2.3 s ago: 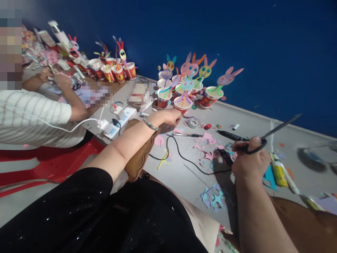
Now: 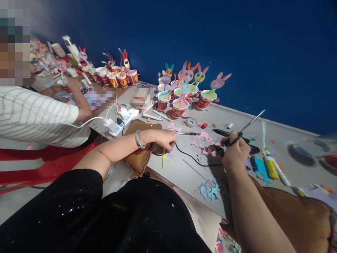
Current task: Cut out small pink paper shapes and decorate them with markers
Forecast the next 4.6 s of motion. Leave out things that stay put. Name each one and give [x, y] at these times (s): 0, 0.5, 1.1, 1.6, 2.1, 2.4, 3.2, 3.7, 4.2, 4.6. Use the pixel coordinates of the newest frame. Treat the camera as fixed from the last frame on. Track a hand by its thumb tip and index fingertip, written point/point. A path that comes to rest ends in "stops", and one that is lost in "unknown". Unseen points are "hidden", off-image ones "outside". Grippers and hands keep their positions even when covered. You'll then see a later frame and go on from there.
black-handled scissors: [239, 134] [240, 133] [229, 137] [224, 149] [232, 149] [279, 148] [291, 148] [289, 157] stops
left hand: [170, 150]/[168, 148] [192, 143]/[193, 145] [189, 140]/[191, 141] [190, 141]/[191, 142] [189, 142]/[193, 143] [189, 141]/[193, 142] [190, 142]/[193, 142] [192, 143]/[196, 143] [199, 149]/[204, 145] [195, 148]/[204, 143]
right hand: [232, 130]/[225, 141] [232, 130]/[224, 140] [225, 144]/[234, 153] [225, 152]/[232, 156] [234, 149]/[239, 151] [271, 148]/[284, 152] [291, 152]/[299, 155] [292, 155]/[308, 159] [197, 145]/[197, 150] [200, 145]/[200, 151]

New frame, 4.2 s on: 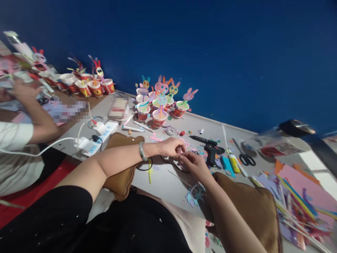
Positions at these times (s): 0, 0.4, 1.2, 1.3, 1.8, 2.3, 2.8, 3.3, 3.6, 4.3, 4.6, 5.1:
white marker with blue end: [133, 129] [133, 129] [133, 129] [133, 129] [133, 129] [133, 129] [133, 129] [133, 129] [133, 129] [140, 126] [186, 144] [196, 161]
left hand: [181, 158]/[184, 153] [177, 157]/[184, 152] [173, 153]/[174, 152] [171, 152]/[173, 152] [172, 150]/[173, 150] [173, 149]/[174, 152] [173, 163]/[175, 162] [178, 174]/[176, 163] [180, 175]/[178, 160] [181, 175]/[181, 160] [181, 173]/[179, 158] [184, 172]/[179, 159]
right hand: [179, 156]/[179, 159] [182, 155]/[182, 160] [182, 153]/[182, 156] [183, 152]/[183, 155] [184, 153]/[183, 157] [182, 155]/[181, 159] [180, 155]/[180, 156] [176, 146]/[175, 146] [148, 131]/[147, 130] [141, 129]/[141, 127] [177, 140]/[173, 137] [193, 160]/[185, 152]

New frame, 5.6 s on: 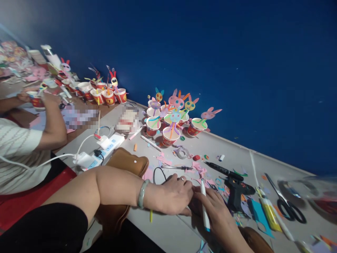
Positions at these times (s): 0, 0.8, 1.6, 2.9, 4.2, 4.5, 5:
white marker with blue end: [205, 205] [206, 208] [225, 214] [212, 205] [209, 202] stops
left hand: [194, 215]/[189, 191] [192, 213]/[188, 191] [188, 228]/[189, 202] [190, 233]/[194, 199] [186, 229]/[192, 197] stops
right hand: [200, 203]/[192, 197] [203, 206]/[195, 204] [213, 199]/[206, 188] [202, 196]/[202, 195] [199, 195]/[199, 195] stops

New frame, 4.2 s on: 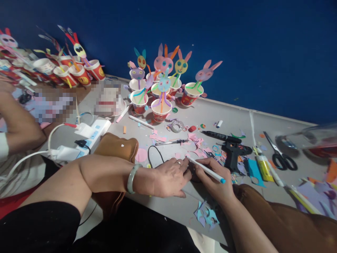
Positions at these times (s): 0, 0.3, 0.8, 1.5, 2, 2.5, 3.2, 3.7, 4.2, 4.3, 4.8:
left hand: [186, 195]/[190, 167] [185, 195]/[189, 168] [186, 196]/[189, 168] [185, 195]/[190, 167] [186, 195]/[190, 167] [185, 195]/[190, 167] [185, 195]/[190, 167] [185, 195]/[190, 168] [185, 195]/[190, 168] [185, 194]/[189, 168] [185, 186]/[184, 166]

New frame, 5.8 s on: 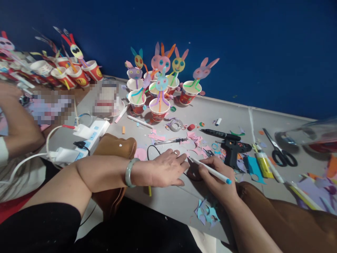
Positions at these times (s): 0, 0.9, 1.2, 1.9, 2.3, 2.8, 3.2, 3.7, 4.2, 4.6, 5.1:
white marker with blue end: [211, 170] [207, 168] [207, 168] stops
left hand: [184, 183]/[182, 165] [183, 184]/[180, 165] [182, 183]/[180, 165] [182, 183]/[180, 165] [182, 180]/[179, 164] [174, 155]/[180, 157] [176, 154]/[183, 158] [175, 154]/[182, 158] [174, 155]/[183, 158] [172, 154]/[181, 158] [176, 153]/[184, 158]
right hand: [200, 164]/[200, 166] [197, 163]/[198, 164] [196, 162]/[198, 163] [195, 162]/[195, 162] stops

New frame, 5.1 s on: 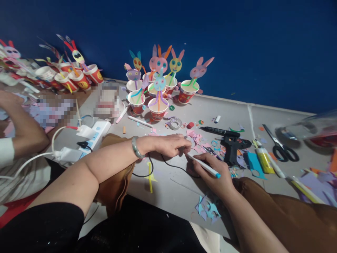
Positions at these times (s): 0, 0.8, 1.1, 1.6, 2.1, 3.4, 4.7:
left hand: [176, 151]/[184, 155] [174, 151]/[183, 155] [173, 151]/[182, 155] [172, 151]/[182, 155] [178, 149]/[185, 153] [183, 155]/[181, 156] [177, 151]/[187, 154]
right hand: [194, 161]/[194, 160] [194, 162]/[194, 161] [195, 162]/[194, 163] [198, 163]/[198, 165] [200, 163]/[201, 165] [198, 158]/[193, 156] [199, 160]/[201, 162]

